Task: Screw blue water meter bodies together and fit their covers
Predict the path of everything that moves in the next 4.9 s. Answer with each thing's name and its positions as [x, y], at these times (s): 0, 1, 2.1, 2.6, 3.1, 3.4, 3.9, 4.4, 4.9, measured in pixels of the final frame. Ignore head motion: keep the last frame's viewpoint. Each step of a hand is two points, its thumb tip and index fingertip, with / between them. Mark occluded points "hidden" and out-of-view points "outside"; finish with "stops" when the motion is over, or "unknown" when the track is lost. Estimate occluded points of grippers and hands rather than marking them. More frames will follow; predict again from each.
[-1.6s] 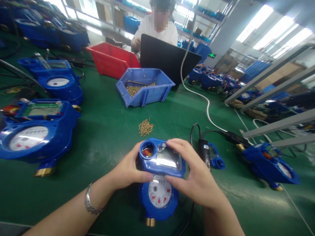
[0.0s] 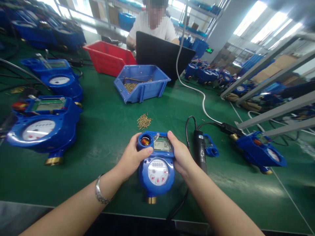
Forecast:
blue water meter body: [157, 165] [153, 164] [146, 169] [136, 162] [132, 158] [131, 158] [135, 156] stops
pinch of small brass screws: hidden hidden hidden hidden hidden [147, 121] [158, 128] [147, 149] [162, 147]
left hand: [154, 147]/[149, 137] [137, 154]/[144, 161] [143, 163]/[145, 162] [128, 161]/[136, 158] [123, 160]/[129, 159] [123, 161]/[129, 160] [127, 158]/[132, 158] stops
right hand: [166, 132]/[160, 137] [163, 186]/[165, 179] [146, 174]/[148, 171] [150, 139]/[141, 132] [141, 126]/[143, 124] [143, 122]/[145, 121] [156, 125]/[159, 128] [145, 150]/[151, 149] [159, 142]/[162, 146]

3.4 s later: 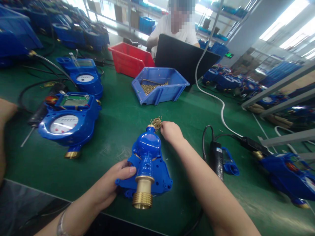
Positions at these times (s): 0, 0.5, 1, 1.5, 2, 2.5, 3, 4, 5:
blue water meter body: [146, 165] [150, 164] [150, 163] [150, 163] [151, 159] [151, 159] [154, 157] [157, 154] [154, 152]
pinch of small brass screws: [161, 125] [174, 136] [162, 157] [178, 158] [178, 178] [181, 169] [182, 170] [170, 186] hidden
left hand: [139, 168]/[143, 167] [143, 165]/[147, 165] [142, 164]/[146, 164] [142, 164]/[147, 164] [145, 162]/[148, 160] [144, 162]/[147, 161] [151, 161]/[152, 160] [160, 161]/[157, 159] [160, 161]/[157, 159]
right hand: [157, 126]/[159, 125] [173, 132]/[174, 136] [160, 158]/[166, 158] [176, 153]/[178, 156] [177, 174]/[179, 177] [179, 175]/[182, 159] [187, 166]/[191, 164] [173, 192]/[169, 186] [166, 191]/[164, 183]

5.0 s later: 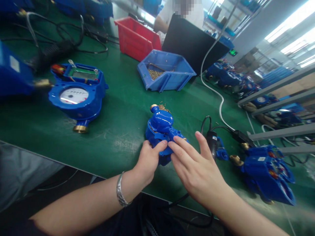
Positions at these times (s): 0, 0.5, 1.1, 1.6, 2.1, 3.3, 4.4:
blue water meter body: [161, 132] [165, 135] [169, 147] [170, 148] [172, 151] [173, 151] [169, 151]
black electric screwdriver: [211, 144] [217, 141] [288, 152] [264, 115] [238, 120] [261, 159] outside
left hand: [168, 139]/[164, 139] [167, 141]/[162, 140] [167, 147]/[164, 146] [167, 147]/[165, 145] [170, 147]/[163, 145] [170, 149]/[164, 146] [167, 148]/[162, 148]
right hand: [176, 161]/[171, 157] [207, 151]/[204, 138] [281, 147]/[287, 131] [232, 123]/[251, 107] [207, 125]/[218, 118] [241, 154]/[254, 139] outside

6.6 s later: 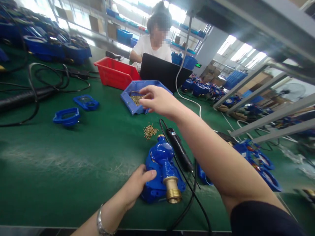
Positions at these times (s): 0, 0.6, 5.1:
blue water meter body: [162, 172] [169, 173] [176, 170]
black electric screwdriver: [179, 150] [181, 140] hidden
left hand: [157, 170]/[155, 169] [167, 170]/[162, 167] [168, 190]/[175, 196]
right hand: [139, 102]/[137, 94] [180, 147]/[181, 136] unknown

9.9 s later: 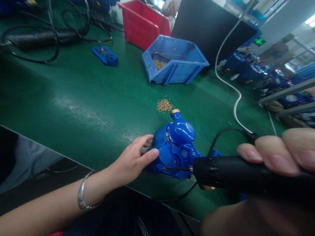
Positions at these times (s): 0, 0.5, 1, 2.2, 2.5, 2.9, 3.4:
blue water meter body: [177, 148] [175, 149] [175, 145] [174, 147] [175, 148] [175, 148] [171, 137]
black electric screwdriver: hidden hidden hidden [238, 138] [239, 137] [220, 141] [220, 141]
left hand: [157, 148]/[154, 137] [158, 138]/[158, 141] [168, 153]/[162, 147] [168, 147]/[165, 147] [163, 146]/[153, 132] [217, 211]/[218, 173] [201, 182]/[198, 174]

